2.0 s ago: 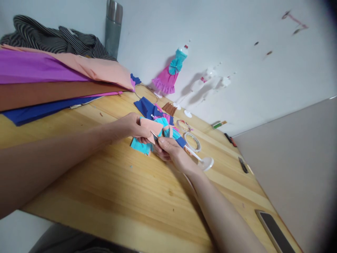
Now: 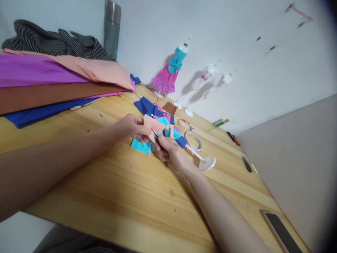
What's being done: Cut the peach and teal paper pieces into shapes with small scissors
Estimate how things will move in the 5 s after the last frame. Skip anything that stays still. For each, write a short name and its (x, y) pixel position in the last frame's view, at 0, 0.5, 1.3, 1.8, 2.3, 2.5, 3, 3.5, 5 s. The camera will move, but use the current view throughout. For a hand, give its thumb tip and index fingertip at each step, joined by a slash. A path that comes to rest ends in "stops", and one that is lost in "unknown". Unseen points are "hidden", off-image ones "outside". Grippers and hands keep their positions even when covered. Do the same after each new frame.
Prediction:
left hand: (152, 135)/(155, 133) (151, 135)/(155, 133) (150, 134)/(152, 135) (150, 134)/(153, 136) (148, 135)/(151, 137) (149, 136)/(149, 138) (149, 129)/(150, 134) (150, 133)/(150, 134) (151, 136)/(150, 137)

